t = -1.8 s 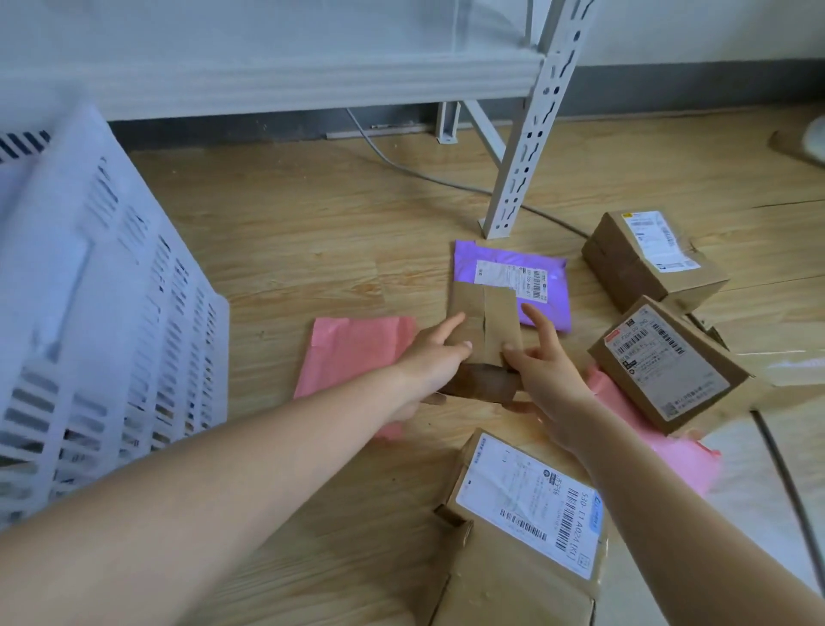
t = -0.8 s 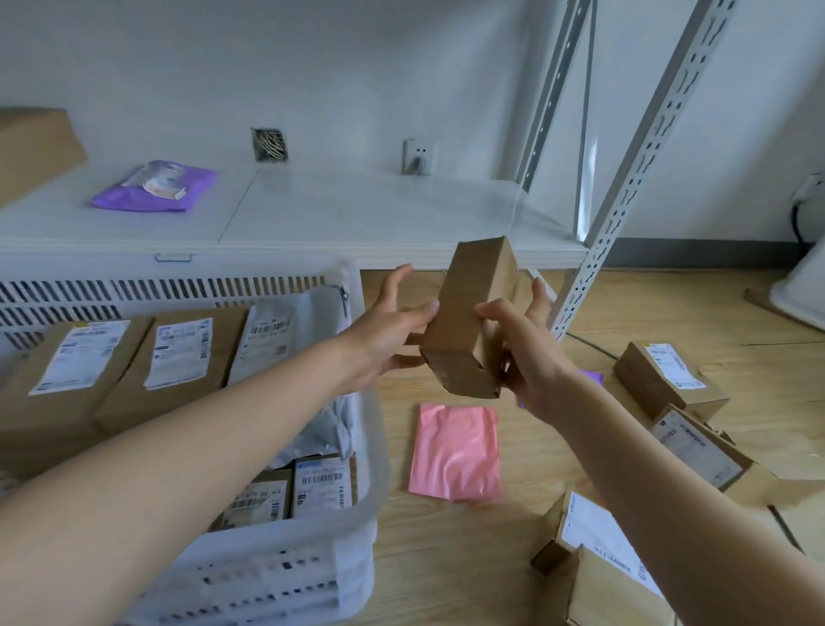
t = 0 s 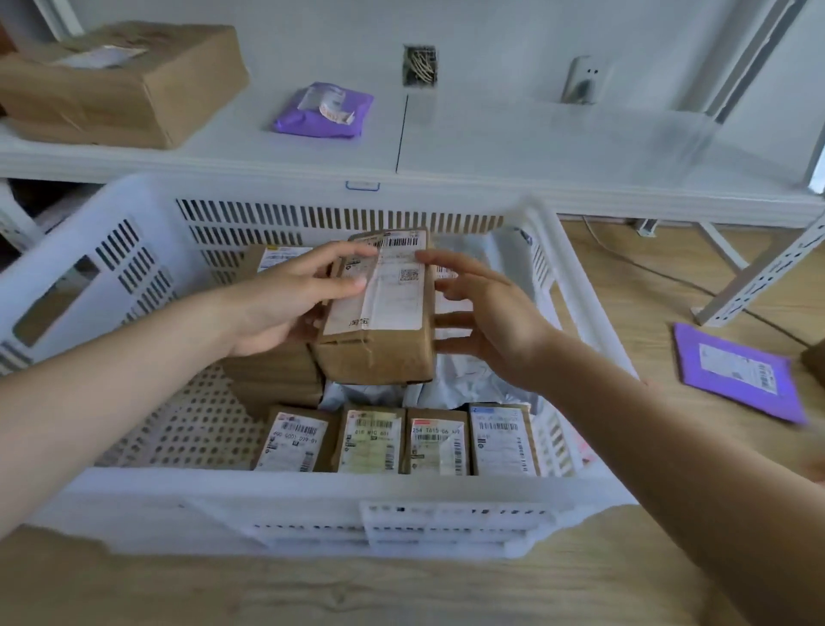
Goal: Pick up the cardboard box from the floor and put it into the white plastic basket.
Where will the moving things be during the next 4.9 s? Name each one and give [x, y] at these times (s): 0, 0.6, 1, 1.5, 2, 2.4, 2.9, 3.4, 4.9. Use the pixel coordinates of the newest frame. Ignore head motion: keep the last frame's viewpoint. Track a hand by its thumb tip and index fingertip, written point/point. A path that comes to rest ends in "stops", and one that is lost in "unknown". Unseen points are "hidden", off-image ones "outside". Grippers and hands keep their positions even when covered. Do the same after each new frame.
small taped cardboard box: [378, 307] [274, 426] [279, 448] [293, 435] stops
flat cardboard box with blue-marked label: outside outside outside outside outside outside outside [808, 541] [591, 220]
left hand: [371, 283]/[385, 254] [256, 433]/[285, 394] [256, 428]/[290, 416] [285, 395]/[287, 399] [479, 302]/[473, 309] [710, 313]/[703, 312] [767, 455]/[758, 445] [774, 511]/[750, 450] [565, 234]/[589, 144]
right hand: [443, 290]/[405, 257] [314, 409]/[293, 397] [323, 436]/[304, 410] [373, 390]/[372, 396] [585, 305]/[621, 316] outside outside outside [624, 165]/[615, 109]

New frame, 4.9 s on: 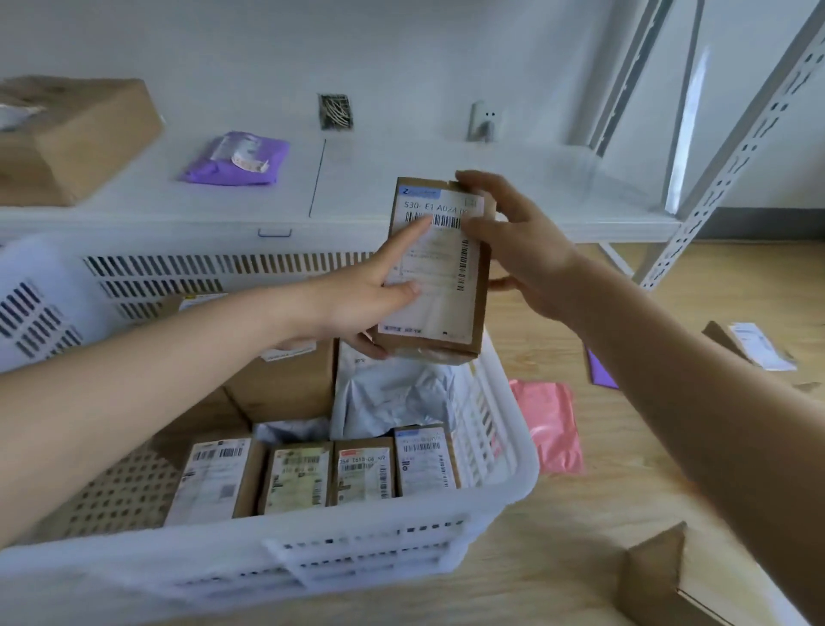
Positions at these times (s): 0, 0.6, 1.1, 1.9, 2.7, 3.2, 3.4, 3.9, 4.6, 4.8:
flat cardboard box with blue-marked label: [436, 270] [420, 414] [418, 450] [426, 455] stops
cardboard box with '800 Z05 N06' label: [690, 581] [690, 581] [690, 581] [690, 581] [697, 585] [678, 452] [671, 372] [484, 274] [356, 286] [361, 350]
left hand: [421, 281]/[432, 206] [392, 401]/[404, 329] [393, 449]/[402, 394] [619, 350]/[622, 339] [711, 528]/[705, 552] [667, 424]/[678, 405] [653, 356]/[667, 314] [443, 254]/[433, 144] [334, 269]/[279, 202] [331, 321]/[326, 229]
right hand: [468, 219]/[453, 175] [410, 363]/[399, 330] [447, 440]/[428, 426] [725, 383]/[704, 374] [727, 534]/[716, 553] [701, 433]/[701, 391] [689, 359]/[705, 305] [515, 245]/[551, 200] [429, 268]/[471, 223] [375, 328]/[387, 248]

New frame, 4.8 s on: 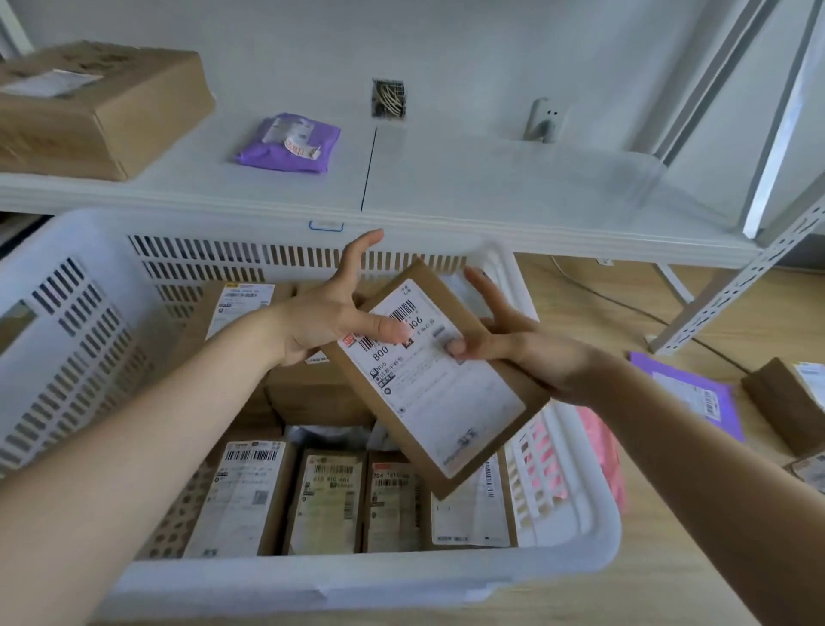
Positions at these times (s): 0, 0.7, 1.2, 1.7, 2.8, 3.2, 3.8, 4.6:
cardboard box with '800 Z05 N06' label: [436, 377] [371, 448] [372, 474] [361, 478] [384, 482] stops
cardboard box with red-marked label: [811, 470] [811, 470] [811, 470] [811, 470] [811, 470] [811, 470] outside [803, 445]
left hand: [404, 341]/[399, 234] [353, 403]/[366, 368] [356, 454]/[373, 418] [350, 460]/[369, 426] [608, 321]/[607, 314] [703, 387]/[705, 378] [815, 478]/[793, 456] [807, 438]/[781, 405]
right hand: [451, 353]/[461, 259] [403, 412]/[393, 361] [390, 445]/[389, 400] [403, 465]/[397, 452] [805, 401]/[769, 389] outside outside outside

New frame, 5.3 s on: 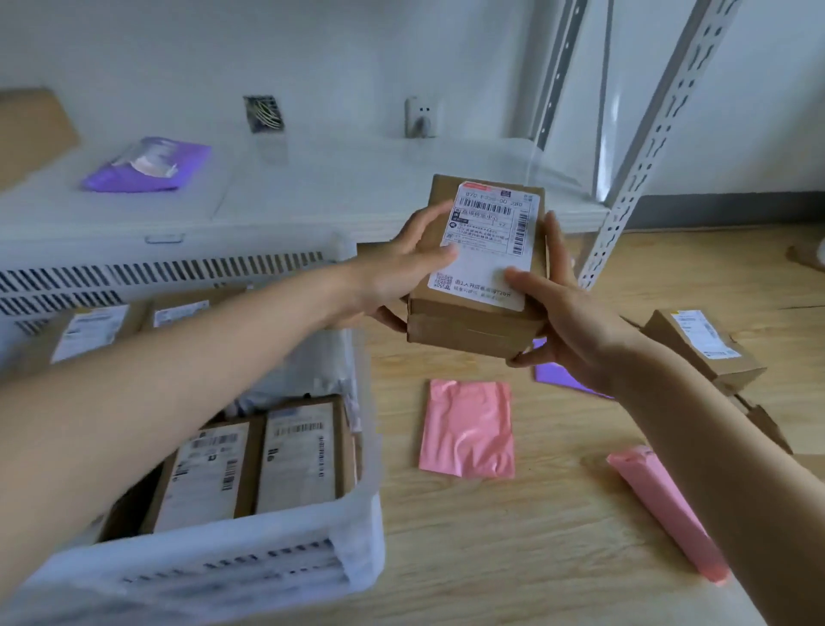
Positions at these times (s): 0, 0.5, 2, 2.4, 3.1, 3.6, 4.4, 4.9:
cardboard box with red-marked label: [480, 265] [141, 347] [98, 485] stops
deep cardboard box with blue-marked label: [767, 426] [767, 426] [767, 426] [767, 426] [767, 426] [767, 426] [669, 369] [589, 273]
left hand: [452, 241]/[458, 200] [51, 306]/[104, 268] [216, 335]/[209, 345] [437, 312]/[436, 315] [677, 347]/[663, 336] [704, 395]/[686, 379] [619, 332]/[595, 319] [587, 233]/[547, 208]
right hand: [505, 268]/[542, 206] [164, 304]/[154, 276] [316, 340]/[347, 350] [583, 317]/[631, 331] [812, 354]/[797, 355] [816, 464]/[773, 384] [711, 417]/[726, 352] [603, 347]/[619, 253]

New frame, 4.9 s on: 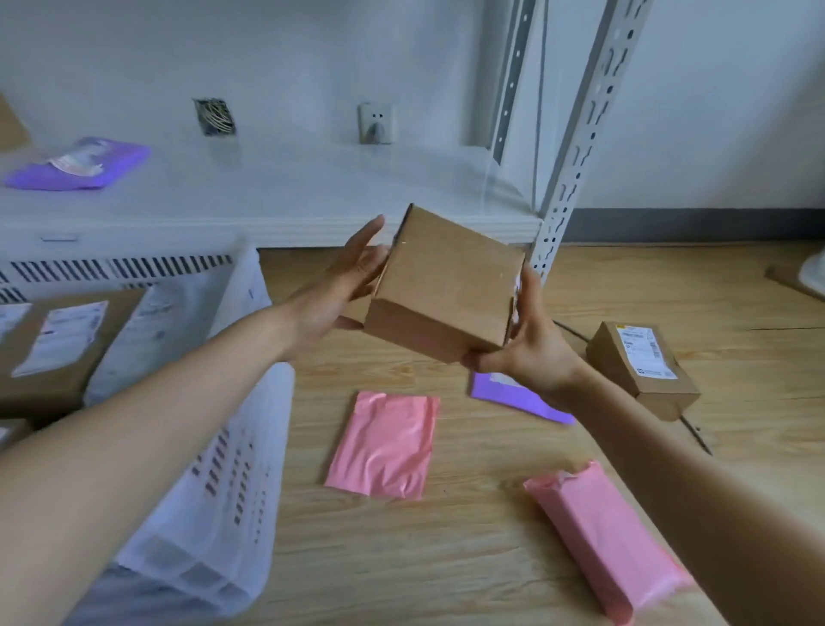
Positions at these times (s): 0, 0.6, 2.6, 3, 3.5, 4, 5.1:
deep cardboard box with blue-marked label: [445, 284] [6, 254] outside outside stops
left hand: [388, 238]/[394, 213] outside/[66, 151] outside outside [109, 279]/[68, 304] [408, 311]/[397, 319] [566, 362]/[555, 350]
right hand: [459, 364]/[484, 263] [209, 301]/[192, 280] outside outside [235, 303]/[257, 311] [527, 328]/[546, 340] [621, 394]/[664, 359]

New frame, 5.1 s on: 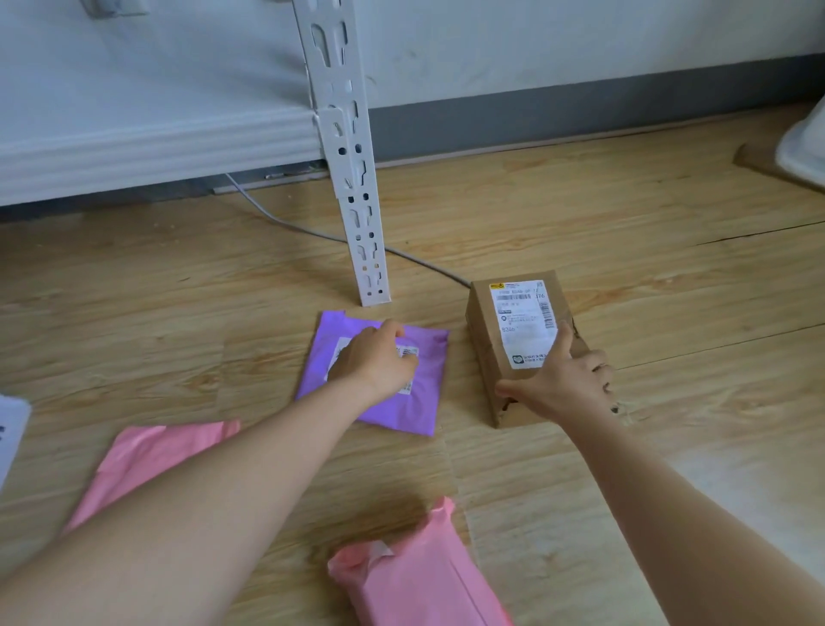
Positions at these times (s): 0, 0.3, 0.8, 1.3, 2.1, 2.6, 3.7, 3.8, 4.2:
cardboard box with yellow-marked label: [528, 342] [485, 321] [166, 280] outside outside outside outside stops
left hand: [406, 351]/[399, 330] [373, 319]/[343, 292] [19, 288]/outside unknown
right hand: [495, 387]/[563, 322] [442, 392]/[550, 305] outside/[178, 249] unknown

